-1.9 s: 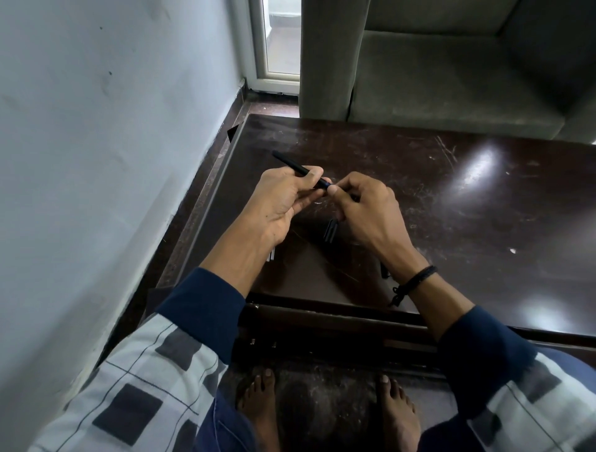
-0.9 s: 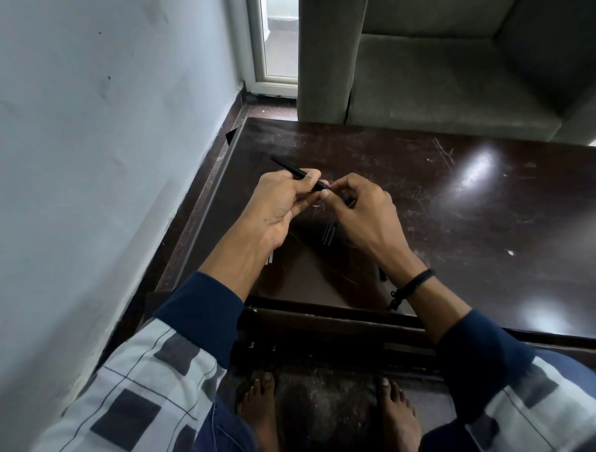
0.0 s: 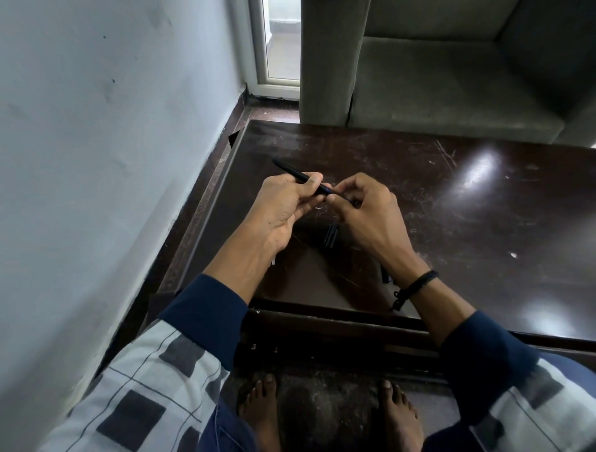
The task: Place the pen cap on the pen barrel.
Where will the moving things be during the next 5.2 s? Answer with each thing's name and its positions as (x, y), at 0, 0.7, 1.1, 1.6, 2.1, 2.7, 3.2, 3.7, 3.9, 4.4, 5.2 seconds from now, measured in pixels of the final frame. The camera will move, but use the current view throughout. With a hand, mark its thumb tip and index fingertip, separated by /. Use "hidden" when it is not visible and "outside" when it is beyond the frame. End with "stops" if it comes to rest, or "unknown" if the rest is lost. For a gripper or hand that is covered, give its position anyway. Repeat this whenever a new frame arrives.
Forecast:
right hand: (330, 193)/(335, 192) (339, 182)/(337, 205) (327, 194)/(331, 197) (329, 192)/(328, 211) (331, 189)/(335, 198) (331, 187)/(332, 197) (324, 189)/(329, 189) (329, 189)/(331, 194) (327, 192)/(332, 191) (322, 196)/(328, 194) (335, 189)/(335, 206)

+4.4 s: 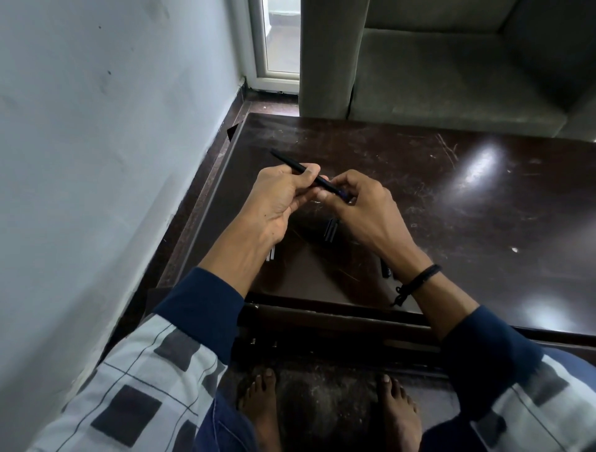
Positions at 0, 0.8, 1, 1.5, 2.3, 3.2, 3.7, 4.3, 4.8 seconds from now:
black pen barrel with blue tip: (311, 174) (314, 178) (311, 174) (308, 172) (300, 180) (286, 164) (285, 163) (285, 162) (306, 175)
black pen cap: hidden hidden hidden hidden hidden (330, 230) (343, 186) (344, 189) (340, 194)
left hand: (316, 173)/(318, 174) (320, 176)/(323, 177) (317, 174)/(320, 173) (316, 171)/(318, 172) (311, 178)/(316, 177) (296, 161)/(296, 160) (295, 161)/(296, 161) (294, 160)/(295, 160) (318, 174)/(319, 175)
right hand: (322, 189)/(328, 187) (335, 182)/(335, 199) (331, 177)/(329, 196) (328, 179)/(326, 194) (323, 195)/(319, 201) (345, 227)/(328, 210) (344, 195)/(344, 184) (347, 195)/(347, 183) (338, 197)/(338, 183)

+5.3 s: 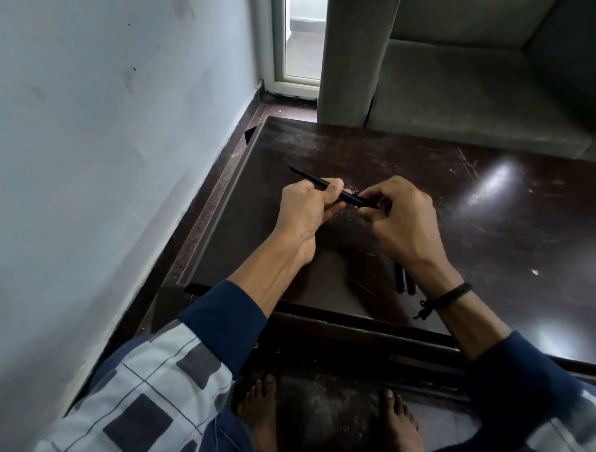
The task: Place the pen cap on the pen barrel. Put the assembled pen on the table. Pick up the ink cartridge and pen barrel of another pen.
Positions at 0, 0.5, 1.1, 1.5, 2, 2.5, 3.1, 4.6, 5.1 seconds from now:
black pen barrel with blue tip: (327, 185) (346, 183) (338, 175) (343, 177) stops
black pen cap: (365, 202) (381, 196) (367, 179) (371, 183) stops
black pen barrel with blue tip: (399, 275) (399, 275) (399, 275) (399, 275) (379, 242) (363, 231) (357, 212) (429, 216) (420, 208)
left hand: (339, 186)/(342, 185) (362, 195)/(363, 204) (350, 205)/(356, 208) (339, 186)/(346, 192) (327, 175)/(334, 178) (331, 180)/(337, 185) (347, 200)/(347, 199) (369, 254)/(347, 245) (396, 231)/(377, 236)
right hand: (364, 208)/(361, 196) (378, 200)/(378, 189) (368, 181)/(365, 173) (401, 198)/(397, 189) (384, 247)/(388, 246) (359, 235)/(364, 218) (352, 211)/(350, 211) (405, 206)/(399, 191) (413, 204)/(403, 191)

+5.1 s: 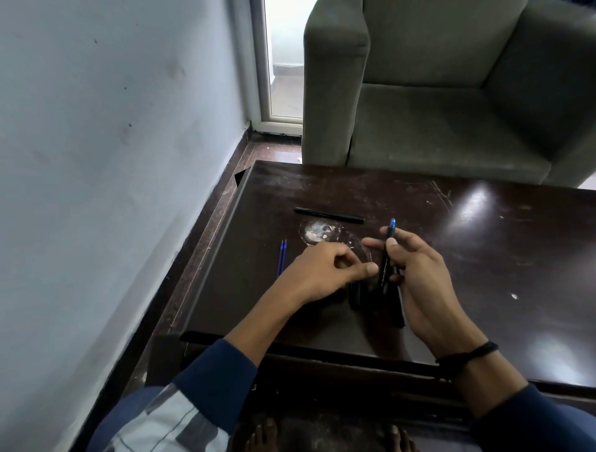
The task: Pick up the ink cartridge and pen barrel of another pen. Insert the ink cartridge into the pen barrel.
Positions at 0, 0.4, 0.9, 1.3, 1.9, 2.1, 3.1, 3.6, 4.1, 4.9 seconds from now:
black pen barrel with blue tip: (386, 259) (351, 232) (337, 233) stops
left hand: (378, 267)/(362, 273) (343, 238)/(340, 238) (334, 226)/(340, 227) (335, 228)/(339, 232) stops
right hand: (392, 241)/(381, 230) (379, 241)/(381, 238) (365, 252)/(358, 253) (357, 256)/(357, 250) (359, 242)/(356, 245) (355, 255)/(358, 251) (354, 252)/(360, 249) (354, 248)/(359, 246) (354, 252)/(362, 250) (358, 249)/(356, 257)

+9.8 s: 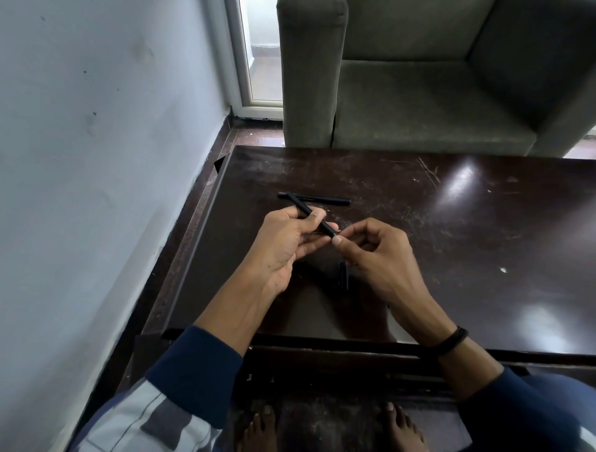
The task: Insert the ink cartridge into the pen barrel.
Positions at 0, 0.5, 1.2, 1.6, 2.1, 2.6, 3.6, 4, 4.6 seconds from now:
right hand: (335, 237)/(340, 239) (338, 233)/(339, 235) (335, 235)/(343, 232) (338, 234)/(343, 235) (339, 224)/(342, 232) (339, 227)/(341, 236) (336, 235)/(339, 236) (335, 230)/(341, 230) (333, 239)/(341, 233)

